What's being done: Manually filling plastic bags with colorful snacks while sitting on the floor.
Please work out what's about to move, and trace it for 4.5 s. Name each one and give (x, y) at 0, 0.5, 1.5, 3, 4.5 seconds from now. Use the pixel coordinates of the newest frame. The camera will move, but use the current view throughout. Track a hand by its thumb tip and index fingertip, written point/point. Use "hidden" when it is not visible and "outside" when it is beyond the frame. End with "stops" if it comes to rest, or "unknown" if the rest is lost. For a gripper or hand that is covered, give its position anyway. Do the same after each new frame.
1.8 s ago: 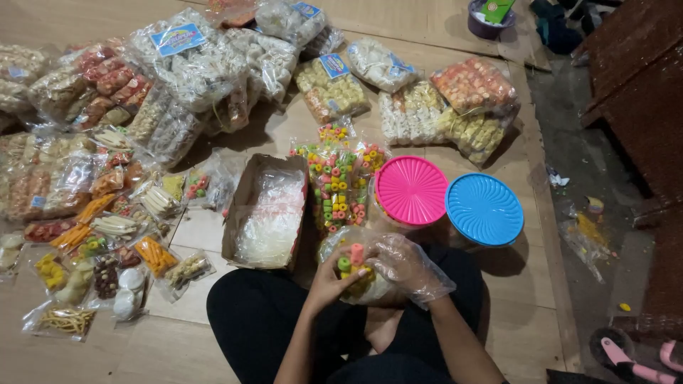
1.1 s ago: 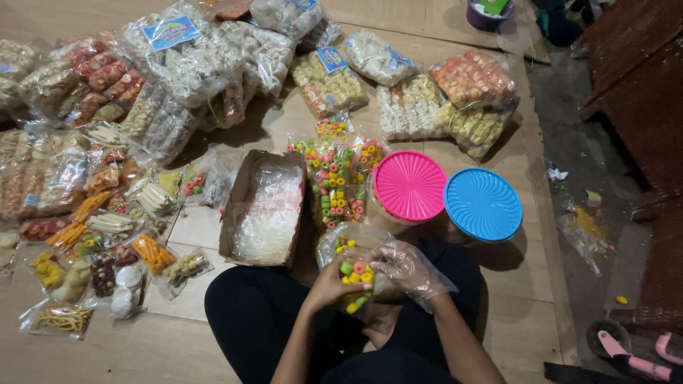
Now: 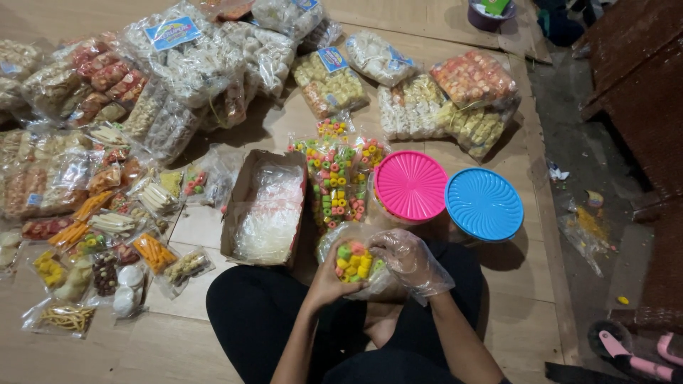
small clear bag of colorful ring snacks: (354, 263) (357, 239) (357, 238) (351, 244) (350, 243)
left hand: (371, 290)/(352, 238) (350, 260)/(336, 241) (338, 249)/(343, 250) (347, 248)/(342, 239) (350, 255)/(339, 245)
right hand: (369, 252)/(369, 245) (386, 231)/(385, 226) (385, 238)/(384, 232) (377, 248)/(376, 241) (377, 245)/(377, 239)

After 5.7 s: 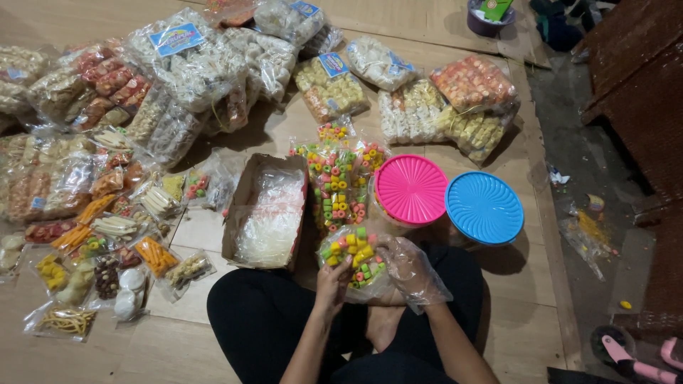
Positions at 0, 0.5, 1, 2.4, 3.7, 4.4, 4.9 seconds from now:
small clear bag of colorful ring snacks: (350, 250) (349, 251) (349, 254) (354, 278) (336, 270) (349, 272) (358, 285)
left hand: (353, 255)/(349, 252) (358, 260)/(348, 252) (351, 259)/(348, 250) (365, 287)/(364, 260) (359, 290)/(332, 249) (371, 291)/(345, 247) (352, 280)/(346, 244)
right hand: (374, 248)/(375, 245) (372, 250)/(379, 250) (373, 263)/(371, 255) (365, 258)/(362, 255) (356, 273)/(360, 270) (360, 273)/(358, 249) (361, 270)/(363, 265)

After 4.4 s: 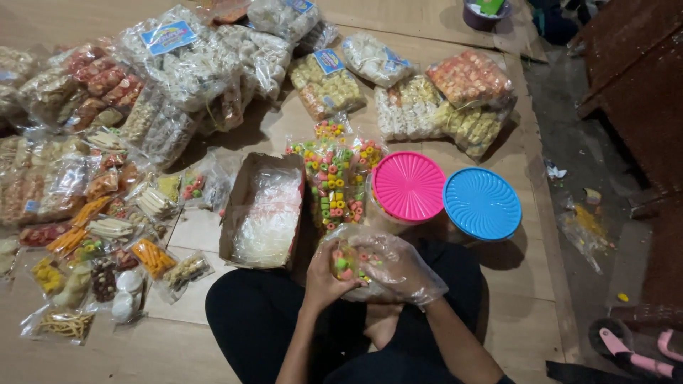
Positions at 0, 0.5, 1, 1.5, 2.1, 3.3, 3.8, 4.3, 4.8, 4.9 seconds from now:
small clear bag of colorful ring snacks: (345, 268) (354, 280) (356, 283) (351, 273) (356, 275) (356, 273) (355, 269) (354, 263) (353, 258) (354, 255)
left hand: (367, 286)/(341, 242) (348, 276)/(342, 240) (343, 259)/(349, 270) (341, 251)/(349, 248) (347, 256)/(347, 254) (348, 258)/(349, 254) (345, 257)/(343, 255) (340, 253)/(338, 251) (333, 246)/(332, 245) (333, 242)/(331, 241)
right hand: (355, 268)/(353, 245) (356, 266)/(358, 261) (358, 260)/(361, 253) (360, 257)/(366, 243) (357, 255)/(364, 251) (355, 258)/(360, 256) (361, 253)/(363, 250) (368, 251)/(373, 248) (368, 241)/(371, 240) (368, 237)/(372, 235)

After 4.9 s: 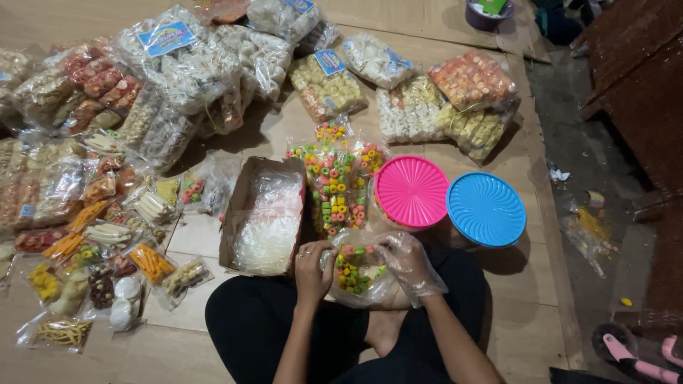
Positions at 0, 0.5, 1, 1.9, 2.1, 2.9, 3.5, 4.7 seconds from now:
small clear bag of colorful ring snacks: (357, 265) (326, 172) stops
small clear plastic bag: hidden hidden (267, 227) (269, 223) (323, 218) (351, 263) (357, 265) (357, 270)
left hand: (336, 251)/(334, 250) (300, 237)/(294, 235) (282, 237)/(268, 235) (275, 228)/(275, 227) (300, 243)/(301, 237) (334, 266)/(314, 239) (373, 285)/(353, 242) (380, 292)/(346, 243)
right hand: (372, 247)/(376, 244) (367, 164)/(362, 151) (345, 249)/(344, 239) (353, 272)/(349, 263) (375, 271)/(377, 243) (376, 255)/(377, 255) (365, 261)/(367, 259) (363, 267)/(361, 268)

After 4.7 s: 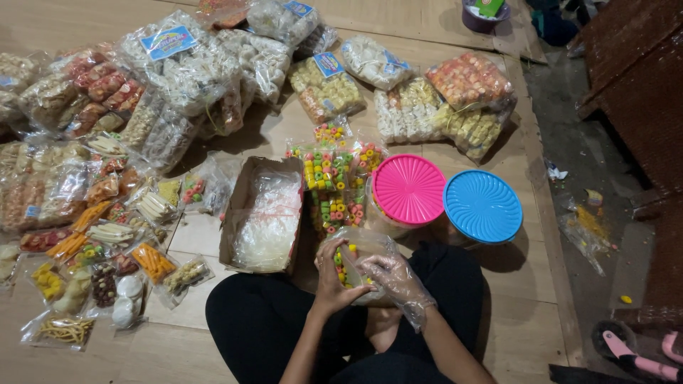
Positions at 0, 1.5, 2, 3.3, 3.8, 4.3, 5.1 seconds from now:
left hand: (377, 288)/(343, 240) (354, 262)/(354, 264) (363, 270)/(362, 268) (317, 253)/(320, 236) (327, 261)/(328, 247) (331, 265)/(319, 232) (362, 286)/(344, 242)
right hand: (360, 264)/(358, 265) (364, 265)/(358, 259) (371, 265)/(358, 253) (367, 276)/(362, 256) (368, 276)/(366, 258) (376, 267)/(374, 242) (368, 268)/(363, 252)

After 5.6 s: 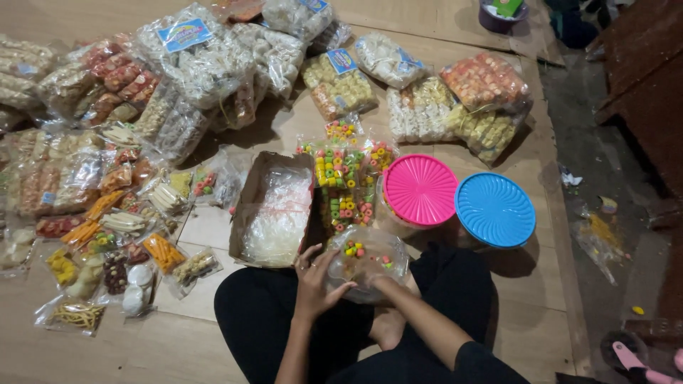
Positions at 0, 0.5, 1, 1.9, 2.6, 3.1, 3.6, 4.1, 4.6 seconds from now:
small clear plastic bag: (334, 271) (333, 268) (350, 266) (361, 263) (362, 263) (330, 264) (328, 266) stops
left hand: (356, 283)/(338, 251) (355, 285)/(333, 249) (362, 277)/(348, 244) (379, 274)/(360, 239) (378, 277)/(360, 242) (348, 273)/(325, 244) (342, 275)/(321, 246) stops
right hand: (345, 260)/(353, 261) (351, 279)/(353, 274) (353, 251)/(359, 246) (368, 245)/(367, 237) (370, 243)/(368, 244) (352, 262)/(356, 266) (350, 278)/(354, 274) (341, 276)/(343, 271) (340, 273)/(342, 266)

